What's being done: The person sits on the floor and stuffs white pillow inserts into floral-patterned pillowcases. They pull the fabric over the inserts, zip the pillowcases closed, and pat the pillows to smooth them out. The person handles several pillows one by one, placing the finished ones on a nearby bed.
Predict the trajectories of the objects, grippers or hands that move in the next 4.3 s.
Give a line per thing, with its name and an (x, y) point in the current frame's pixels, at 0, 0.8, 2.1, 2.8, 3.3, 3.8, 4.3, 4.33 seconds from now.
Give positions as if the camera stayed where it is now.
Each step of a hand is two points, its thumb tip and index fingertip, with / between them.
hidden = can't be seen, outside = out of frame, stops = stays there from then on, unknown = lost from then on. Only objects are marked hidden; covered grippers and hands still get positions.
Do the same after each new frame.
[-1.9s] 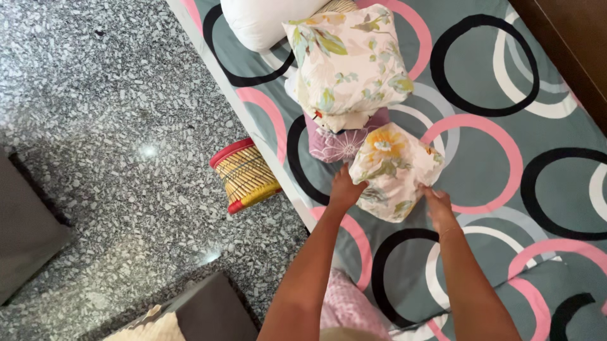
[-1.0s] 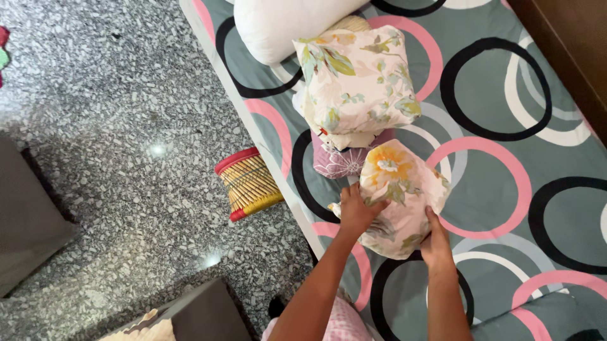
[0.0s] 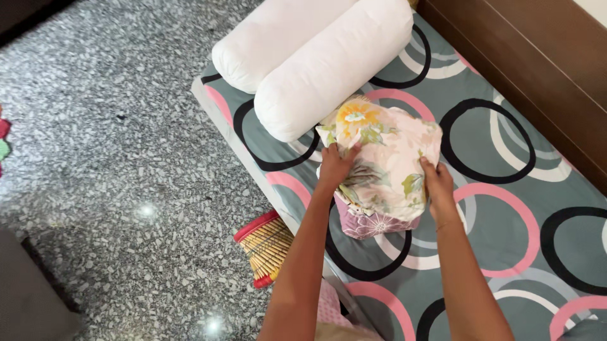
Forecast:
floral cushion with yellow flower: (383, 159) (387, 156) (401, 148) (426, 209) (450, 285) (447, 275) (403, 272) (401, 270)
left hand: (358, 147)/(336, 145) (341, 160)/(342, 151) (378, 177)/(377, 170) (438, 218)/(447, 195) (450, 275)/(453, 243) (446, 283)/(433, 260) (423, 260)/(419, 252) (423, 258)/(418, 250)
right hand: (423, 160)/(422, 161) (427, 166)/(435, 170) (387, 191)/(408, 169) (464, 239)/(474, 221) (495, 272)/(493, 270) (467, 256)/(464, 253) (447, 255)/(444, 244) (446, 255)/(442, 244)

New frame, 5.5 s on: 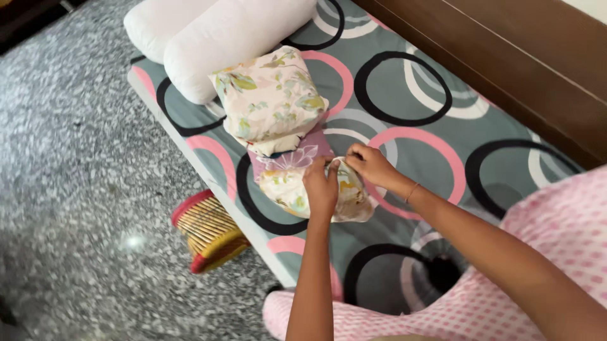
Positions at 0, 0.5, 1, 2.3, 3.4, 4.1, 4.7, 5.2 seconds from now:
floral cushion with yellow flower: (319, 192) (334, 193) (375, 206) (394, 222) (395, 223) (401, 229) (398, 230) (402, 235)
left hand: (336, 161)/(331, 161) (360, 175)/(356, 171) (392, 195)/(386, 191) (406, 205)/(397, 196) (412, 203)/(402, 196) (410, 204)/(400, 199) (400, 202)/(393, 201) (417, 220)/(416, 216)
right hand: (347, 159)/(349, 159) (377, 158)/(372, 161) (393, 176)/(391, 173) (416, 194)/(412, 187) (414, 190)/(414, 189) (420, 205)/(419, 201) (419, 211)/(416, 205) (413, 203)/(415, 198)

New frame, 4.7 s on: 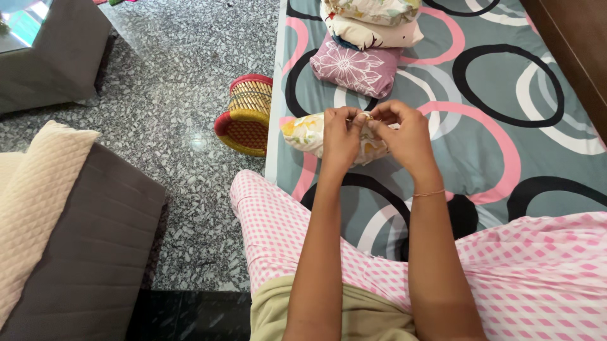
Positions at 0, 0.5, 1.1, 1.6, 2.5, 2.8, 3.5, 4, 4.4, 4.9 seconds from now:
left hand: (364, 115)/(360, 114) (360, 123)/(362, 114) (361, 122)/(356, 113) (325, 119)/(324, 110) (300, 109)/(289, 103) (340, 107)/(330, 103) (326, 108)/(336, 113) (332, 107)/(340, 112) (338, 113)/(339, 99) (338, 113)/(333, 108)
right hand: (371, 123)/(373, 116) (373, 114)/(378, 112) (367, 109)/(375, 114) (365, 138)/(391, 101) (366, 122)/(379, 111) (350, 129)/(364, 117) (359, 112)/(362, 109) (345, 121)/(348, 110) (362, 112)/(367, 105) (417, 87)/(422, 85)

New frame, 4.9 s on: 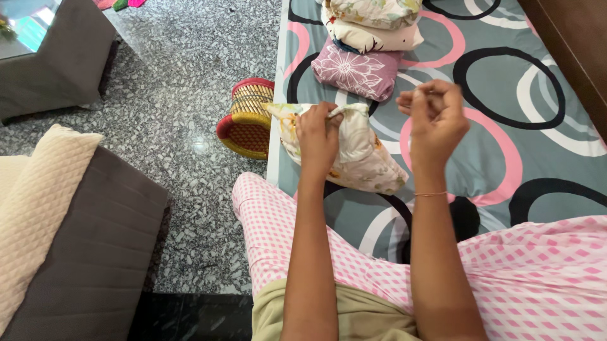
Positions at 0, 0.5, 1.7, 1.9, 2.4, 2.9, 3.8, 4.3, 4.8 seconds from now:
floral cushion with yellow flower: (341, 147) (340, 147) (355, 128) (375, 130) (376, 129) (380, 131) (394, 126) (396, 130) (396, 131)
left hand: (340, 116)/(336, 111) (343, 117)/(339, 110) (352, 140)/(342, 137) (366, 141)/(361, 137) (366, 138)/(363, 137) (341, 133)/(337, 129) (340, 165)/(324, 161) (352, 166)/(336, 159) (352, 163)/(343, 159)
right hand: (418, 90)/(423, 88) (366, 113)/(368, 105) (389, 115)/(405, 94) (374, 134)/(375, 106) (377, 139)/(377, 131) (378, 142)/(383, 135) (397, 138)/(414, 119) (373, 162)/(383, 144) (377, 163)/(374, 144)

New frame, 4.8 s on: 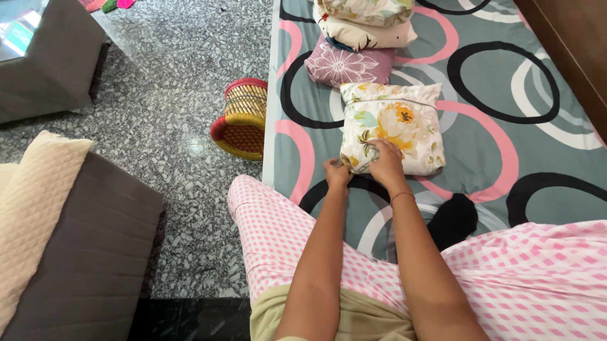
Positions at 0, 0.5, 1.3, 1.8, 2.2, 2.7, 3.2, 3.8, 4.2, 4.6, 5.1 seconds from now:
floral cushion with yellow flower: (393, 128) (385, 122) (317, 135) (323, 134) (327, 135) (326, 141) (325, 142) (343, 148) (344, 150) (345, 151) (350, 153)
left hand: (348, 161)/(340, 157) (355, 131)/(356, 128) (354, 118)/(347, 121) (342, 121)/(343, 124) (346, 125)/(337, 114) (362, 114)/(353, 88) (359, 109)/(356, 103) (365, 107)/(362, 99) (370, 106)/(367, 100) (373, 107)/(369, 99) (384, 118)/(381, 110)
right hand: (374, 161)/(370, 142) (381, 140)/(386, 114) (364, 125)/(365, 117) (365, 124)/(365, 114) (363, 125)/(366, 120) (388, 113)/(383, 110) (382, 110)/(380, 107) (381, 108)/(381, 100) (377, 108)/(384, 98) (381, 109)/(385, 105) (390, 109)/(393, 107)

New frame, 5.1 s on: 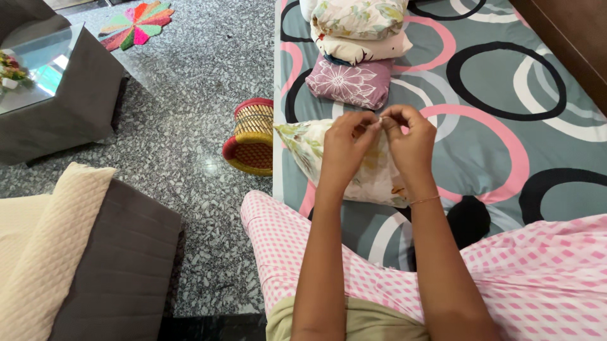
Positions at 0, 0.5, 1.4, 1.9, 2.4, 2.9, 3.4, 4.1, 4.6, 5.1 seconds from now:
floral cushion with yellow flower: (347, 160) (341, 155) (341, 150) (342, 135) (342, 138) (344, 137) (342, 139) (336, 144) (332, 145) (364, 129)
left hand: (375, 124)/(372, 118) (333, 110)/(328, 107) (371, 136)/(353, 128) (341, 122)/(339, 119) (354, 129)/(347, 130) (357, 127)/(345, 122) (355, 122)/(351, 110) (353, 131)/(341, 105) (330, 119)/(322, 113) (339, 144)/(304, 135)
right hand: (383, 116)/(385, 113) (373, 167)/(377, 138) (384, 125)/(373, 123) (363, 131)/(368, 117) (361, 131)/(372, 127) (378, 120)/(370, 111) (368, 123)/(363, 116) (360, 135)/(366, 127) (342, 157)/(355, 129) (403, 123)/(405, 120)

